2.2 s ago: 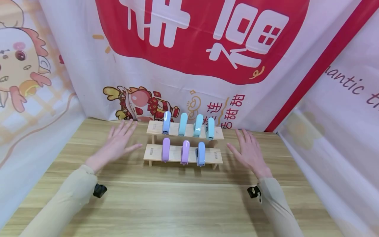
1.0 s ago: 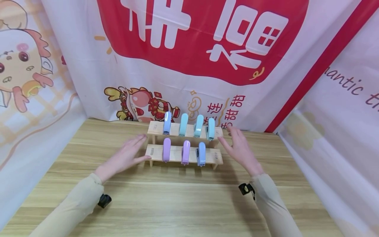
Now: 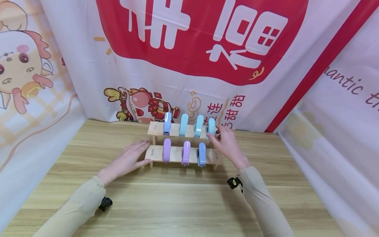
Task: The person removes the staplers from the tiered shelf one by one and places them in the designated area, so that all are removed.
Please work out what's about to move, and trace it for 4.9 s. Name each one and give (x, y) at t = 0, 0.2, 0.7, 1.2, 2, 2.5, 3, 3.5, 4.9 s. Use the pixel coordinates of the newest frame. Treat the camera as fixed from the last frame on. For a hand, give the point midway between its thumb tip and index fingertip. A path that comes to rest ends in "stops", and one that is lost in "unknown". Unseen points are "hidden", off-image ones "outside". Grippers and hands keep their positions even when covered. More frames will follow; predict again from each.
teal mini stapler: (211, 128) (211, 128) (211, 127) (211, 127) (212, 127) (223, 127) (234, 132) (237, 139) (235, 147)
right hand: (207, 132) (206, 133) (206, 133) (206, 133) (209, 135) (219, 134) (229, 138) (233, 146) (231, 153)

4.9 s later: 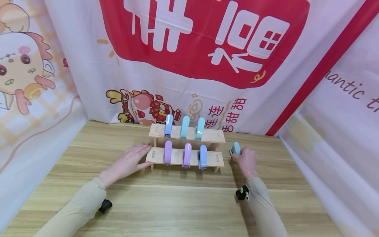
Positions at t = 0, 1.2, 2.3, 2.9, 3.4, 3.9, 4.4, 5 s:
right hand: (232, 155) (232, 157) (224, 135) (204, 133) (196, 133) (197, 134) (197, 134) (200, 133)

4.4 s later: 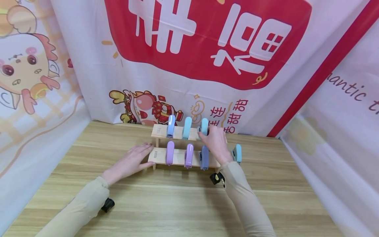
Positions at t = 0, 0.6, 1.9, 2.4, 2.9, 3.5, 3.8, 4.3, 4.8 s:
teal mini stapler: (204, 127) (206, 126) (239, 131) (250, 138) (256, 145) (257, 148) (256, 150) (254, 152) (254, 154)
right hand: (199, 135) (202, 134) (234, 136) (245, 143) (252, 149) (252, 153) (252, 155) (251, 156) (250, 158)

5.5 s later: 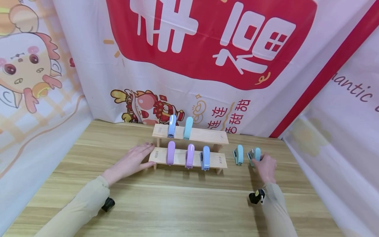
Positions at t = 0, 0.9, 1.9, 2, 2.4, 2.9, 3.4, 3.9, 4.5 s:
right hand: (252, 160) (255, 149) (222, 134) (217, 133) (202, 133) (189, 132) (183, 133) (186, 132) (188, 132)

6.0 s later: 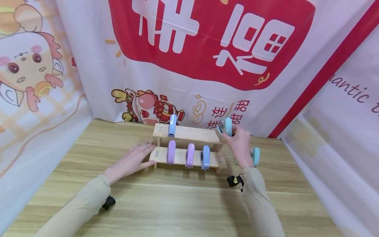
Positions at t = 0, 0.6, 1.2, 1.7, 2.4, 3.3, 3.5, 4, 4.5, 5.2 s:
teal mini stapler: (227, 127) (245, 131) (259, 138) (269, 143) (272, 150) (270, 154) (269, 155) (269, 156) (268, 157) (267, 159)
right hand: (223, 132) (241, 136) (256, 142) (264, 149) (268, 155) (268, 159) (267, 160) (267, 161) (266, 162) (270, 160)

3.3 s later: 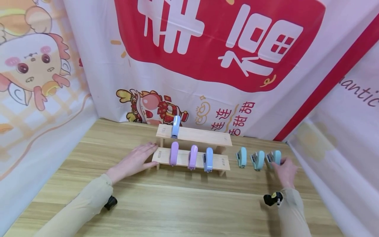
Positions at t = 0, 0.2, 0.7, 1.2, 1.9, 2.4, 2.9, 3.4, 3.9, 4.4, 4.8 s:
right hand: (273, 163) (272, 163) (271, 165) (271, 165) (275, 163) (275, 152) (261, 141) (238, 133) (211, 128) (191, 128) (180, 130)

